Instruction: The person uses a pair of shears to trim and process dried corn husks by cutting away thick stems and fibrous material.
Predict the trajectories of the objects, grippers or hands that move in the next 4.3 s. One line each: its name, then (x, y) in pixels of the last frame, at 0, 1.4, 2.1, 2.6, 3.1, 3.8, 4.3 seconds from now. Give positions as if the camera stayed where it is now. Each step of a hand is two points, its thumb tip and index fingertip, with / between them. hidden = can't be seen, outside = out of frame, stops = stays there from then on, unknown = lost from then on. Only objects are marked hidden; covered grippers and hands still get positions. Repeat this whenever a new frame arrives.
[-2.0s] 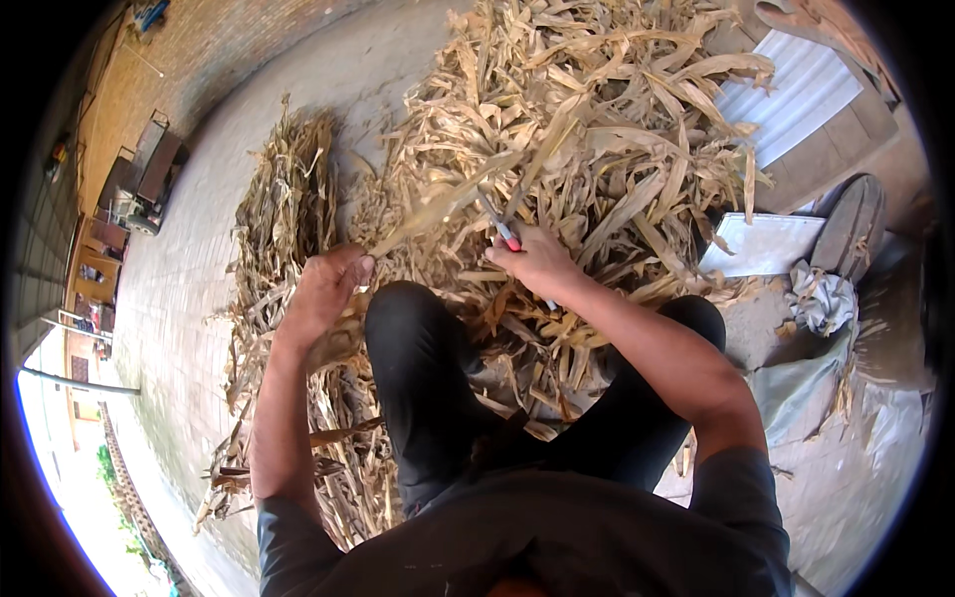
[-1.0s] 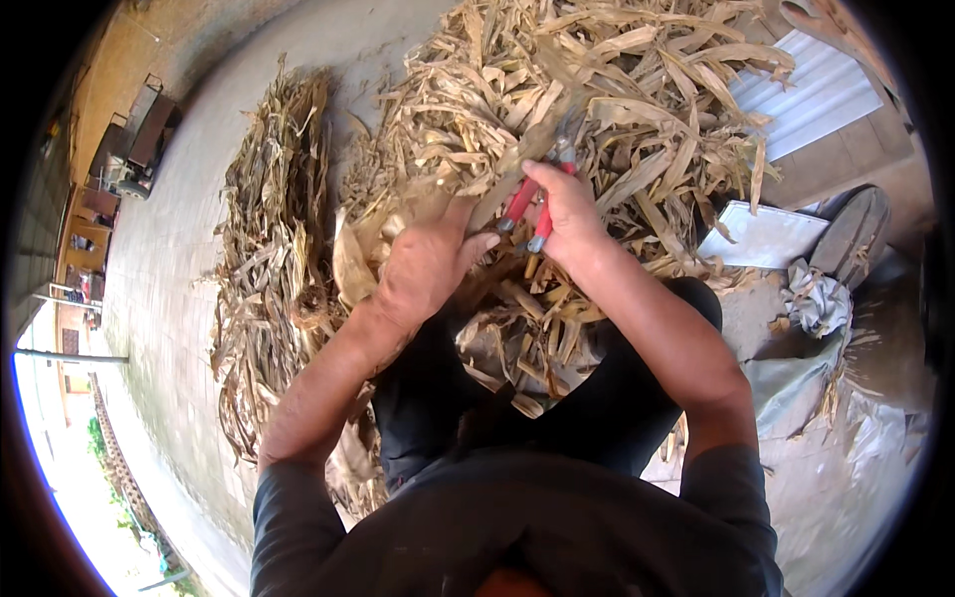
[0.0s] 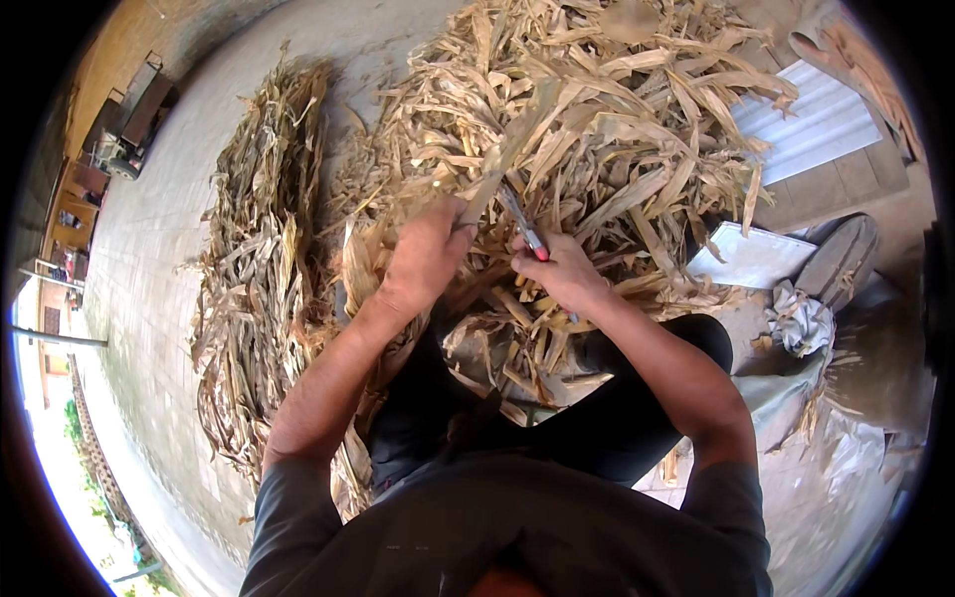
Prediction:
red-handled pruning shears: (533, 240) (541, 217) (553, 209) (570, 214) (572, 200) (503, 262) (506, 254)
dried corn stalk: (433, 261) (404, 309) (405, 356) (416, 366) (390, 357) (392, 315) (402, 312)
left hand: (467, 226)/(460, 214) (502, 241)/(494, 224) (366, 386)/(329, 348) (402, 411)/(364, 377) (393, 409)/(366, 388) (386, 367)/(358, 334) (393, 358)/(375, 337)
right hand: (515, 264)/(522, 252) (513, 218)/(511, 222) (528, 196)/(530, 199) (549, 191)/(553, 190) (549, 184)/(546, 180) (490, 279)/(489, 264) (492, 271)/(497, 262)

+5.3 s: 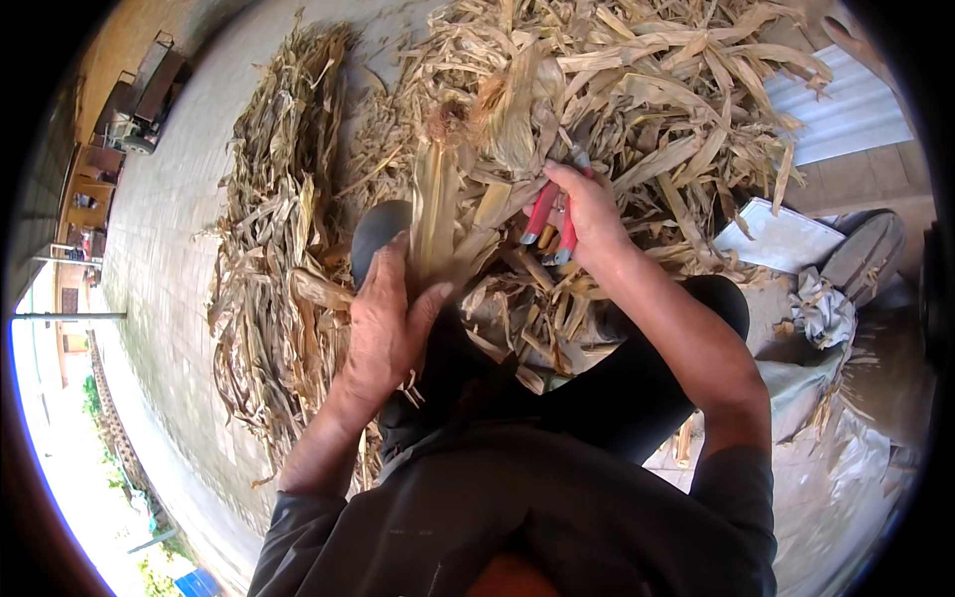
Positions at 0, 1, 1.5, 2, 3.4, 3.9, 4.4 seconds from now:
red-handled pruning shears: (567, 187) (585, 165) (530, 216) (527, 222) (531, 225) (552, 213) (537, 226)
dried corn stalk: (440, 276) (423, 264) (417, 256) (416, 253) (418, 253) (423, 253) (424, 260)
left hand: (440, 282)/(411, 227) (386, 339)/(374, 316) (392, 318)/(379, 300) (390, 315)/(378, 295) (395, 308)/(387, 294) (395, 305)/(386, 293) (403, 307)/(395, 293)
right hand: (548, 161)/(546, 169) (560, 146)/(556, 152) (510, 235)/(511, 223) (510, 241)/(517, 235) (514, 242)/(518, 240) (537, 229)/(551, 228) (519, 239)/(529, 236)

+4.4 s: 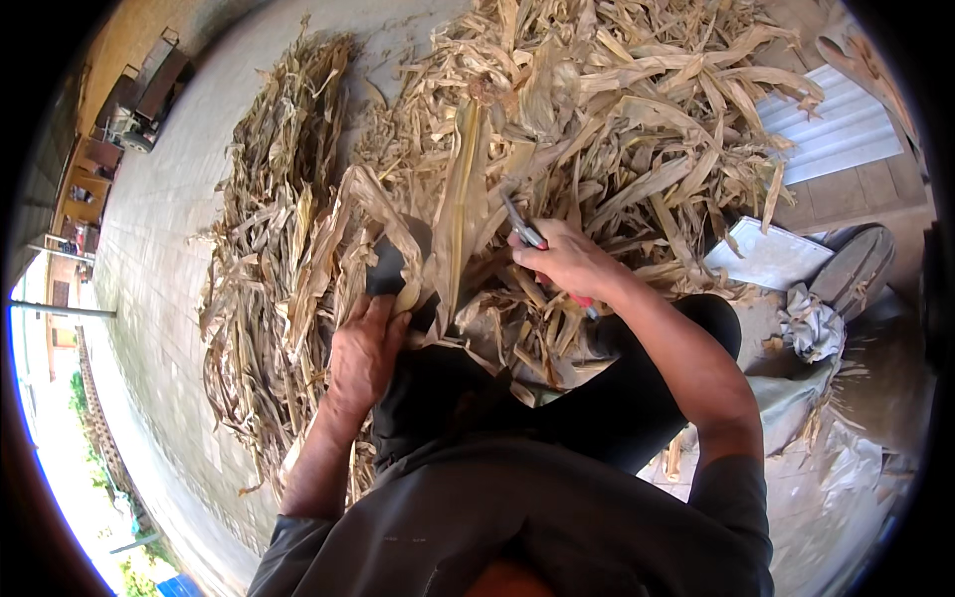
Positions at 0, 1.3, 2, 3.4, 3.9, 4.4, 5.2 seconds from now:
red-handled pruning shears: (536, 242) (571, 192) (558, 198) (606, 168) (554, 204) (547, 208) (536, 216)
dried corn stalk: (425, 272) (437, 254) (433, 175) (472, 126) (495, 159) (501, 173) (469, 208)
left hand: (403, 317)/(395, 303) (418, 279)/(414, 254) (423, 183)/(430, 151) (490, 121)/(487, 122) (513, 156)/(511, 153) (531, 168)/(523, 171) (512, 171)/(504, 180)
right hand: (518, 254)/(527, 252) (556, 166)/(549, 170) (533, 175)/(534, 170) (583, 165)/(588, 156) (530, 208)/(539, 198) (527, 213)/(535, 207) (523, 239)/(520, 216)

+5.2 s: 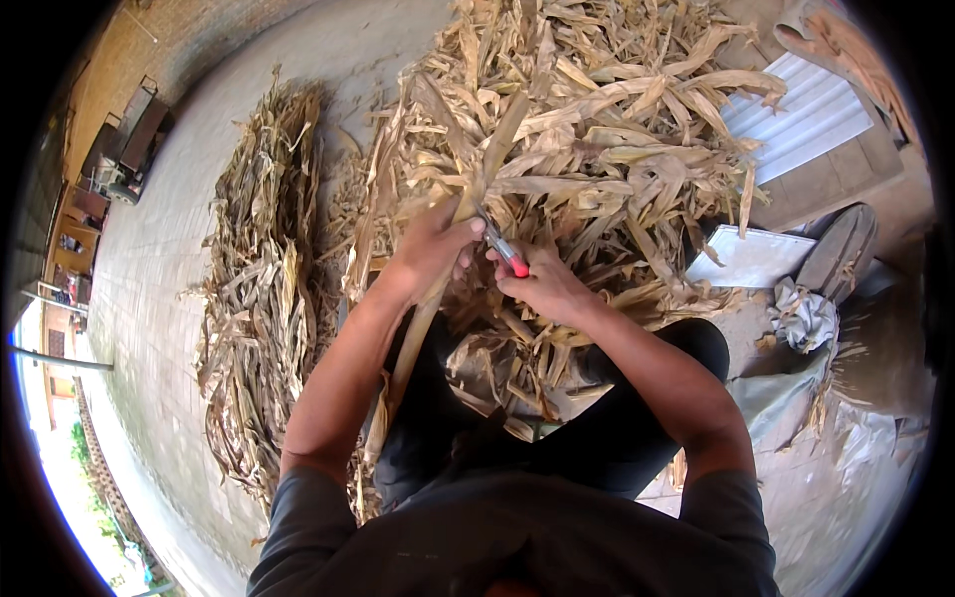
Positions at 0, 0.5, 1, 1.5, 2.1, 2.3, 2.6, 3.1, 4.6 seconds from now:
red-handled pruning shears: (512, 260) (507, 267) (508, 274) (506, 271) (508, 271) (510, 261) (513, 262) (535, 241) (541, 229)
dried corn stalk: (445, 261) (442, 277) (443, 286) (438, 284) (415, 329) (412, 333) (400, 314) (487, 294) (497, 287)
left hand: (483, 221)/(476, 229) (472, 242)/(474, 248) (478, 270)/(494, 249) (456, 291)/(446, 255) (426, 344)/(418, 318) (429, 340)/(426, 325) (420, 308)/(424, 294) (519, 285)/(520, 273) (522, 292)/(518, 273)
right hand: (501, 285)/(497, 261) (503, 295)/(499, 287) (511, 301)/(507, 291) (498, 297)/(500, 296) (494, 292)/(504, 296) (497, 284)/(503, 290) (497, 271)/(499, 286) (522, 236)/(514, 253) (510, 237)/(513, 230)

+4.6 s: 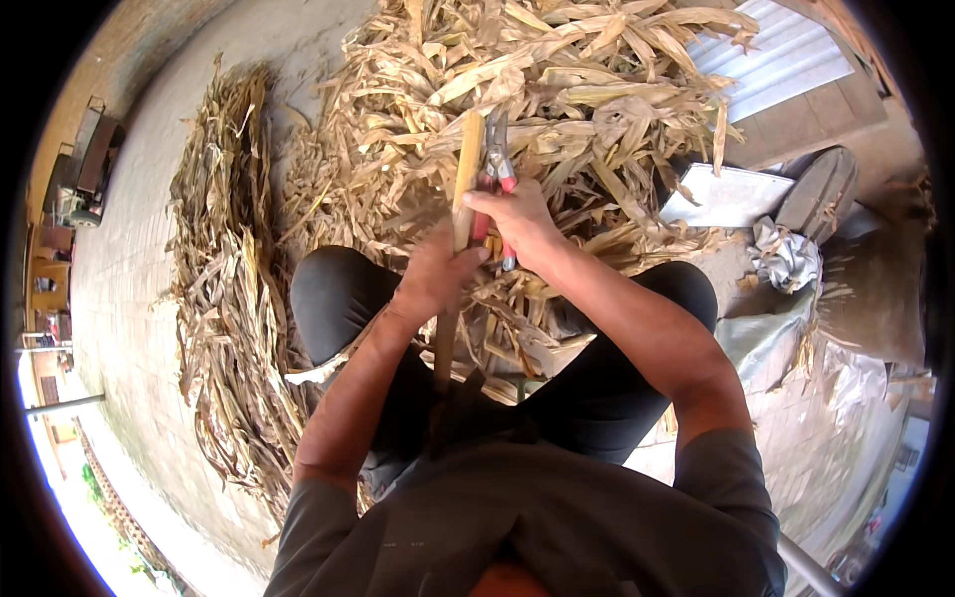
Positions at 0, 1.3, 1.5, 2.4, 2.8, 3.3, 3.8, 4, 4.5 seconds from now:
red-handled pruning shears: (497, 179) (482, 230) (489, 229) (485, 241) (487, 248) (482, 253) (483, 242) (484, 245) (488, 228)
dried corn stalk: (457, 246) (435, 210) (440, 212) (439, 198) (443, 210) (422, 264) (425, 260) (430, 256) (435, 220)
left hand: (483, 248)/(478, 229) (446, 218)/(448, 223) (449, 223)/(451, 226) (462, 205)/(455, 215) (467, 217)/(458, 222) (448, 229)/(445, 239) (446, 224)/(452, 234) (449, 230)/(454, 237) (445, 241)/(428, 199)
right hand: (464, 191)/(467, 184) (461, 245)/(467, 238) (467, 243)/(475, 240) (470, 264)/(472, 250) (473, 271)/(477, 264) (469, 272)/(475, 272) (469, 259)/(485, 256) (473, 264)/(502, 269) (473, 240)/(495, 259)

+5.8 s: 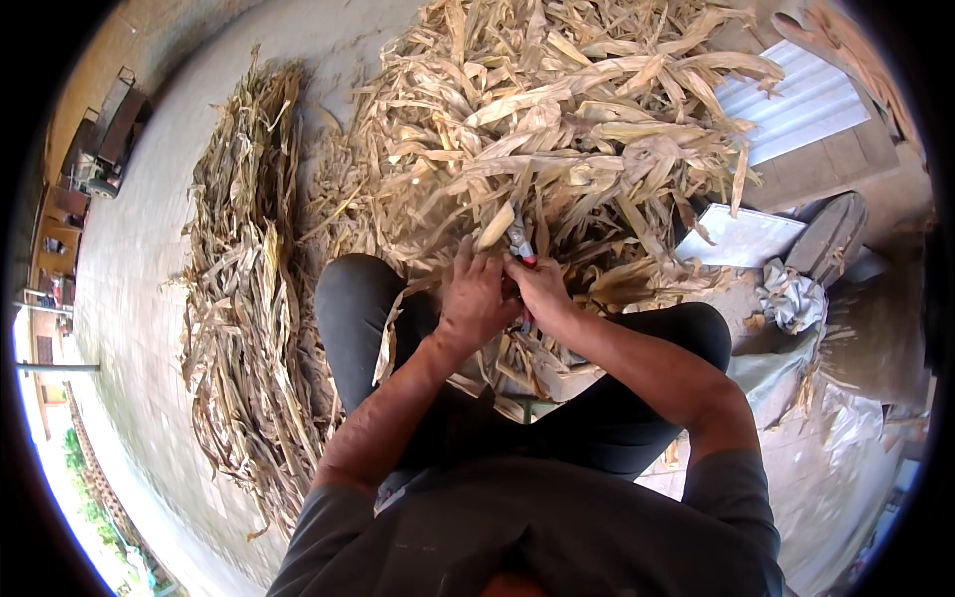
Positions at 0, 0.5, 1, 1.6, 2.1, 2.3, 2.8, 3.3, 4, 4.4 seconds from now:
red-handled pruning shears: (525, 254) (518, 256) (531, 247) (525, 255) (523, 256) (531, 244) (522, 259) (518, 276) (520, 273) (517, 281)
dried corn stalk: (486, 242) (487, 249) (483, 235) (489, 234) (461, 231) (470, 235) (464, 225) (481, 225) (489, 234) (489, 238)
left hand: (511, 299)/(497, 254) (494, 286)/(495, 243) (482, 252)/(483, 233) (519, 246)/(529, 232) (459, 209)/(479, 209) (464, 227)/(480, 221) (461, 233)/(468, 218) (477, 244)/(471, 233) (492, 251)/(493, 253) (502, 254)/(497, 259)
right hand: (505, 255)/(504, 271) (499, 259)/(491, 268) (518, 248)/(507, 257) (513, 267)/(501, 275) (508, 268)/(514, 281) (513, 260)/(516, 266) (508, 280)/(507, 277) (511, 299)/(520, 292) (507, 291)/(515, 283) (501, 306)/(509, 294)

